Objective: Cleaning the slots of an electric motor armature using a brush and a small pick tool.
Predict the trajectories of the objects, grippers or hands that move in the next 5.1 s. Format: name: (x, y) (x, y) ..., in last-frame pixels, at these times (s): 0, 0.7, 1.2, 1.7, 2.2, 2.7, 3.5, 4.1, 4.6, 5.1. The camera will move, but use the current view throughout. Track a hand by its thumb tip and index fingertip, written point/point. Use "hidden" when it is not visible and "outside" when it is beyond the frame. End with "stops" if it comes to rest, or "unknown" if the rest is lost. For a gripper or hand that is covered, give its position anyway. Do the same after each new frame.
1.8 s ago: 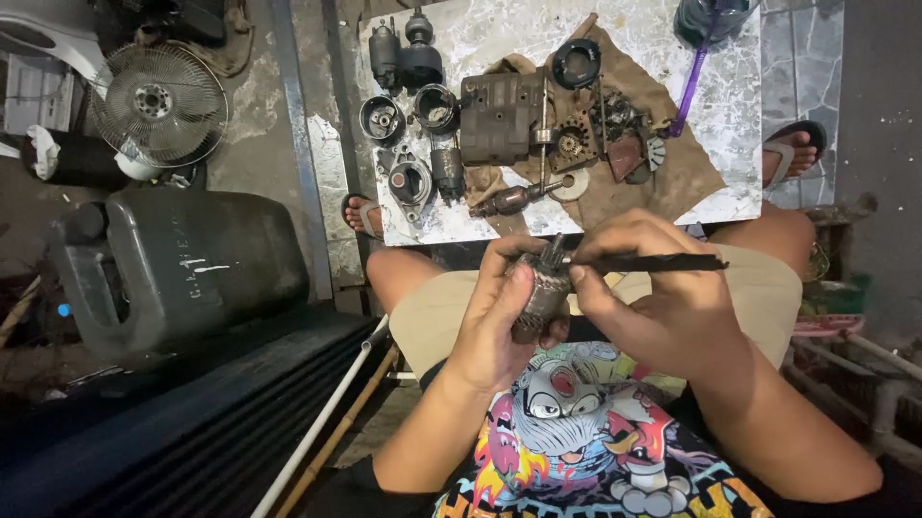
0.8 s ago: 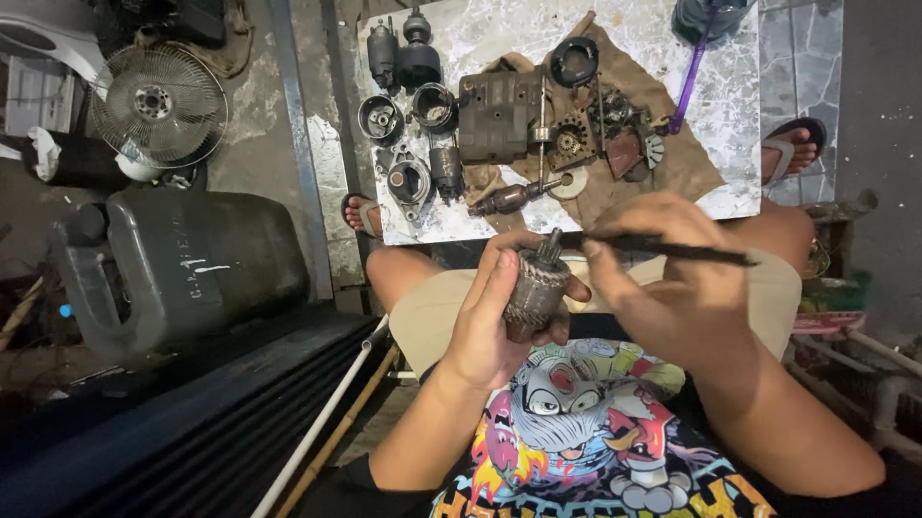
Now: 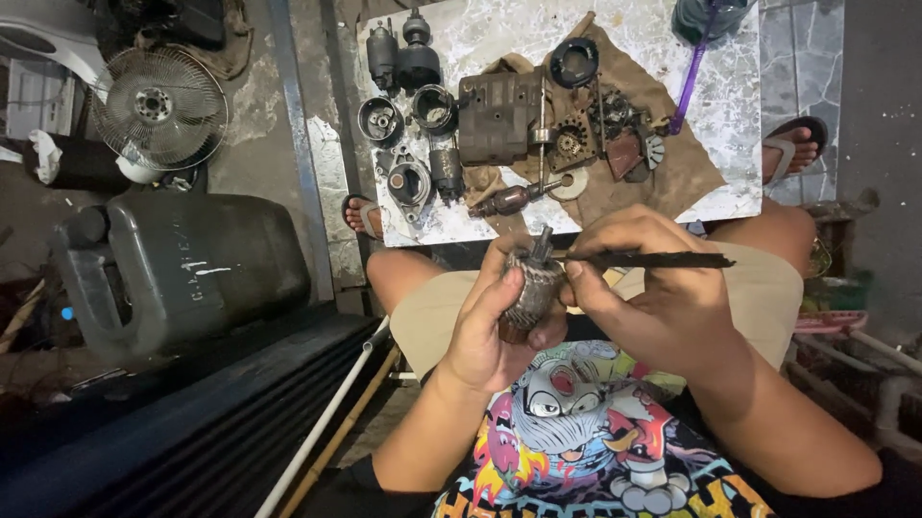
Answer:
thin scraper blade with black handle: (645, 260) (658, 261) (649, 258) (648, 257) (652, 259) (644, 258) (652, 262) (672, 246) (651, 253) (663, 245)
right hand: (572, 274)/(587, 247) (584, 272)/(599, 252) (573, 277)/(584, 255) (575, 275)/(586, 251) (576, 271)/(590, 249) (569, 275)/(577, 250) (571, 280)/(582, 256) (596, 259)/(611, 237) (574, 265)/(585, 243) (583, 255)/(595, 235)

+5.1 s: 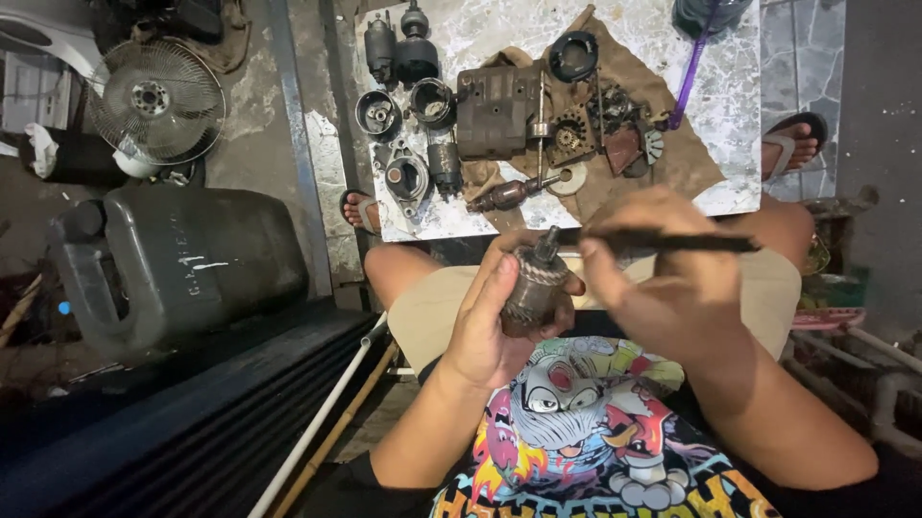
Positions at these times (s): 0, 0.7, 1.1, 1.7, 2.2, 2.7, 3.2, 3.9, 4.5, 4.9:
thin scraper blade with black handle: (666, 240) (674, 237) (661, 243) (646, 249) (645, 254) (655, 244) (664, 233) (641, 246) (662, 235) (649, 249)
right hand: (585, 250)/(597, 230) (592, 250)/(608, 226) (588, 255)/(599, 235) (570, 265)/(581, 243) (570, 268)/(581, 246) (581, 252)/(592, 231) (588, 243)/(607, 220) (569, 243)/(576, 242) (579, 231)/(596, 227) (570, 248)/(580, 248)

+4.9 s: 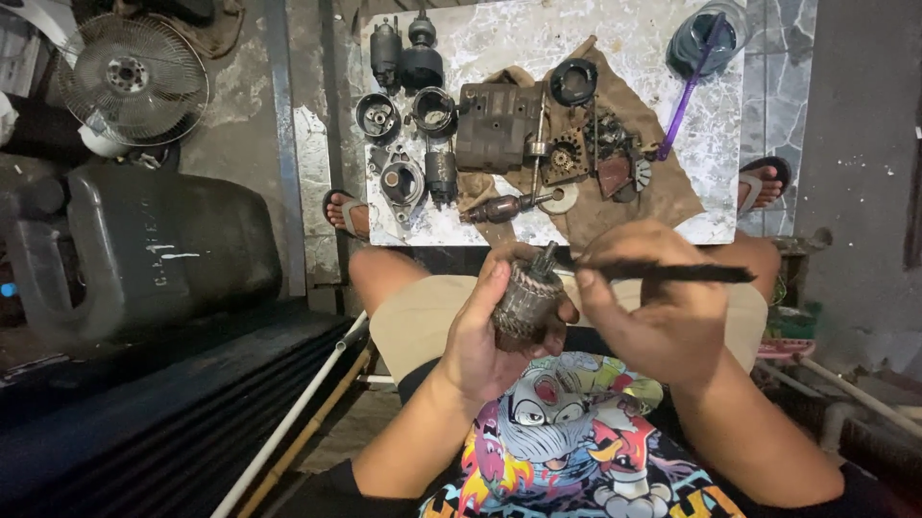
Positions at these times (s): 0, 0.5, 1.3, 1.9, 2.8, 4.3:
motor armature with copper commutator: (527, 302) (529, 299) (521, 311) (514, 298) stops
thin scraper blade with black handle: (658, 270) (686, 265) (653, 282) (659, 324) (623, 352) (601, 353)
left hand: (500, 263)/(530, 250) (518, 286)/(522, 237) (501, 277)/(555, 282) (546, 341)/(516, 247) (535, 332)/(520, 265) (537, 310)/(514, 259)
right hand: (580, 265)/(592, 265) (605, 268)/(627, 248) (572, 290)/(588, 271) (570, 318)/(584, 306) (575, 345)/(558, 323) (549, 340)/(548, 314)

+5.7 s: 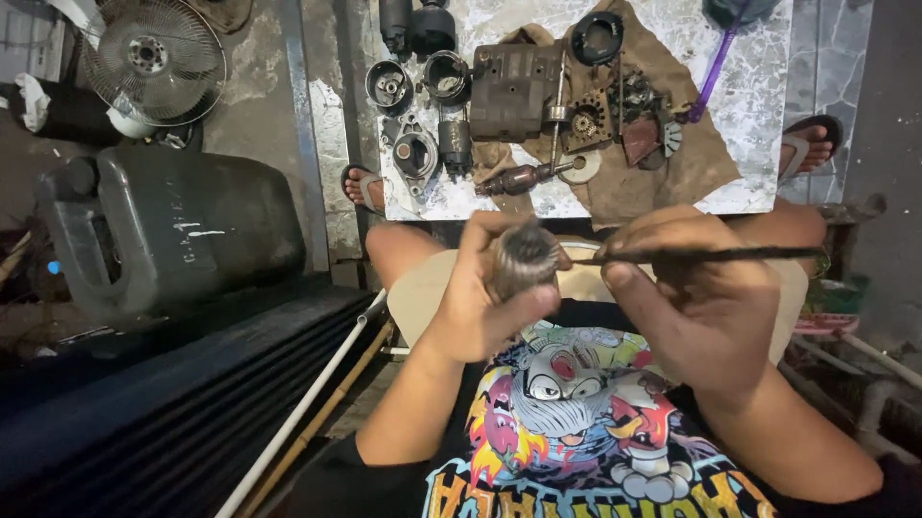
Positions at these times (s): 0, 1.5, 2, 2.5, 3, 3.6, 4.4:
motor armature with copper commutator: (521, 262) (521, 251) (504, 282) (515, 291) (508, 288) (511, 275) (521, 276)
thin scraper blade with black handle: (699, 255) (677, 228) (726, 136) (649, 148) (614, 168) stops
reddish-brown sandpaper piece: (640, 140) (640, 140) (640, 140) (640, 140) (646, 135) (676, 104) (609, 219)
left hand: (551, 297)/(527, 226) (485, 215)/(561, 212) (504, 266)/(521, 252) (520, 302)/(538, 258) (474, 285)/(539, 245) (476, 249)/(540, 223) (477, 234)/(554, 234)
right hand: (610, 274)/(632, 252) (616, 240)/(612, 228) (680, 175)/(687, 148) (643, 163)/(656, 141) (650, 153)/(664, 137) (675, 113)/(689, 104) (625, 214)/(627, 191)

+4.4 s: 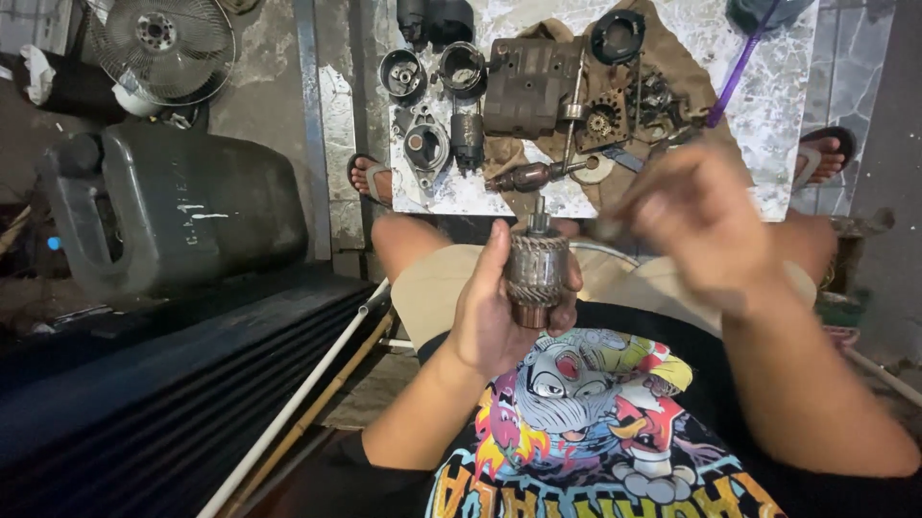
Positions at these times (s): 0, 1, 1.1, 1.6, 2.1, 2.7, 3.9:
motor armature with copper commutator: (536, 268) (533, 261) (534, 264) (542, 277) (540, 267) (522, 242) (543, 265)
reddish-brown sandpaper piece: (634, 213) (620, 238) (592, 248) (582, 262) (583, 266) (614, 237) (583, 264)
left hand: (493, 223)/(571, 227) (487, 218)/(562, 233) (493, 218)/(563, 258) (499, 230)/(552, 227) (499, 221)/(556, 224) (482, 200)/(547, 211) (503, 213)/(562, 274)
right hand: (646, 210)/(649, 187) (616, 258)/(609, 238) (590, 268)/(600, 232) (564, 274)/(575, 260) (567, 281)/(579, 266) (605, 242)/(626, 220) (555, 259)/(579, 269)

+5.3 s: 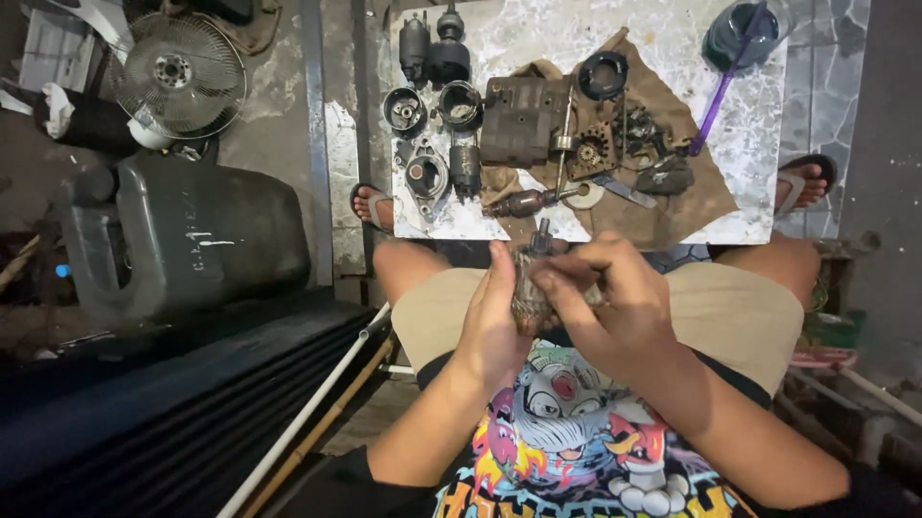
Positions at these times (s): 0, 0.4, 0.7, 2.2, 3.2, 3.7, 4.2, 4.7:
motor armature with copper commutator: (533, 285) (540, 284) (531, 276) (528, 282) (543, 273) (541, 272) (541, 272) (534, 254)
reddish-brown sandpaper piece: (566, 270) (562, 286) (567, 290) (565, 297) (590, 283) (641, 261) (613, 263) (554, 275)
left hand: (490, 243)/(555, 249) (507, 249)/(566, 252) (489, 250)/(544, 241) (489, 248)/(545, 255) (499, 242)/(559, 259) (498, 223)/(550, 233) (510, 240)/(545, 251) (501, 237)/(543, 230)
right hand: (542, 270)/(560, 262) (539, 285)/(556, 286) (539, 289)/(561, 294) (538, 299)/(565, 303) (564, 282)/(582, 284) (630, 255)/(642, 247) (617, 259)/(628, 248) (542, 293)/(550, 264)

